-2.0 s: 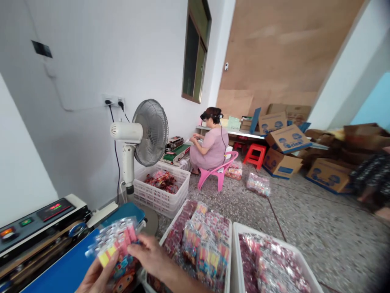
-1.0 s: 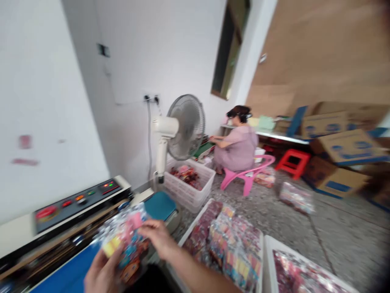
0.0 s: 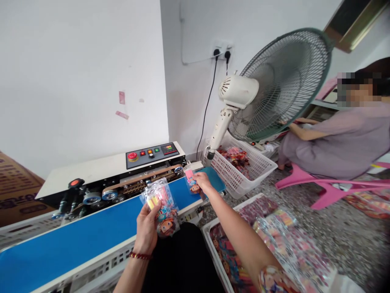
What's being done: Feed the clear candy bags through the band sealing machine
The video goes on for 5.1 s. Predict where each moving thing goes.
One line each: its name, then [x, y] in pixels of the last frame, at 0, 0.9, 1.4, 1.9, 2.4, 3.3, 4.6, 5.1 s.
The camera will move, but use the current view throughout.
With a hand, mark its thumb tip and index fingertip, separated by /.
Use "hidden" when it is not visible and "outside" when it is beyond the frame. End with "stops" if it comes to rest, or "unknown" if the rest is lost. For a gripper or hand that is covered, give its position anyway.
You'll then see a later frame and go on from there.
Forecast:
bunch of clear candy bags: [161, 207] [176, 207] [127, 221] [62, 258] outside [152, 205] [198, 176] [198, 177]
left hand: [162, 202]/[159, 200] [178, 200]/[175, 199] [129, 215]/[126, 214] [68, 248]/[69, 244] outside [154, 196]/[155, 193] [197, 176]/[190, 177] [195, 177]/[189, 180]

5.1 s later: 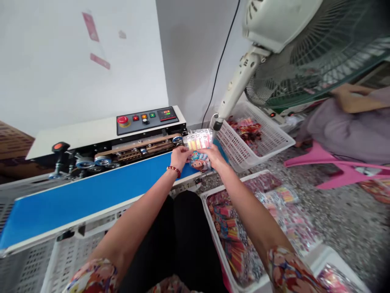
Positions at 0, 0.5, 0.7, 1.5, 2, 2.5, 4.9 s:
bunch of clear candy bags: [199, 149] [202, 147] [202, 148] [204, 149] [211, 151] [211, 150] [200, 149]
clear bag of yellow candy: hidden hidden hidden [176, 164] [182, 158] [199, 157] [68, 192]
right hand: [196, 150]/[197, 144] [200, 147]/[201, 144] [202, 148]/[203, 143] [199, 148]/[200, 143] [206, 152]/[204, 148] [206, 151]/[205, 145] [194, 151]/[196, 147]

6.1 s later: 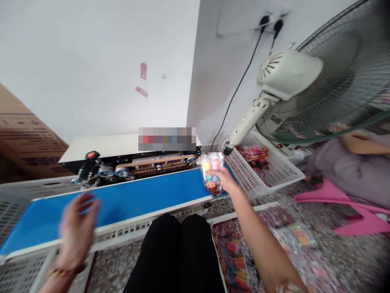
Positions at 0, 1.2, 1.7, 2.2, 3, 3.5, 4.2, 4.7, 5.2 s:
clear bag of yellow candy: hidden [194, 173] [165, 180] [165, 180] hidden hidden hidden hidden hidden
clear bag of pink candy: hidden hidden hidden hidden hidden hidden [197, 173] [161, 183] [161, 183]
left hand: [127, 194]/[123, 187] [188, 171]/[188, 175] [201, 171]/[201, 174] [198, 169]/[200, 172] [192, 173]/[192, 178] [202, 170]/[202, 171] [190, 170]/[191, 170] [196, 172]/[197, 175] [196, 170]/[194, 172]

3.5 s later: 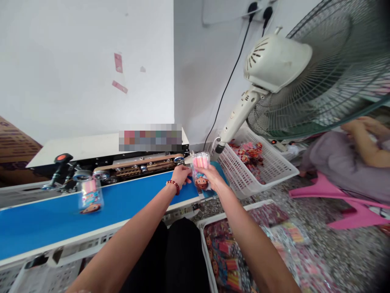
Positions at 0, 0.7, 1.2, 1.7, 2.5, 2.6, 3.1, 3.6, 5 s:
bunch of clear candy bags: [201, 172] [206, 173] [198, 173] [205, 174] [199, 174] [199, 174] [213, 171] [207, 171] [201, 176]
clear bag of pink candy: hidden [185, 173] [145, 186] [145, 186] hidden hidden hidden hidden hidden
clear bag of pink candy: hidden hidden hidden [188, 175] [175, 187] [178, 185] [192, 172] [176, 178] outside
left hand: [190, 170]/[190, 172] [178, 171]/[179, 171] [184, 172]/[184, 176] [184, 170]/[182, 173] [175, 178]/[173, 181] [180, 175]/[176, 177] [189, 169]/[187, 170] [166, 173]/[166, 174] [165, 175]/[165, 177]
right hand: [195, 168]/[196, 166] [198, 170]/[201, 168] [190, 170]/[193, 167] [198, 168]/[200, 169] [194, 170]/[195, 169] [195, 170]/[196, 168] [209, 168]/[210, 166] [201, 168]/[203, 167] [195, 169]/[197, 171]

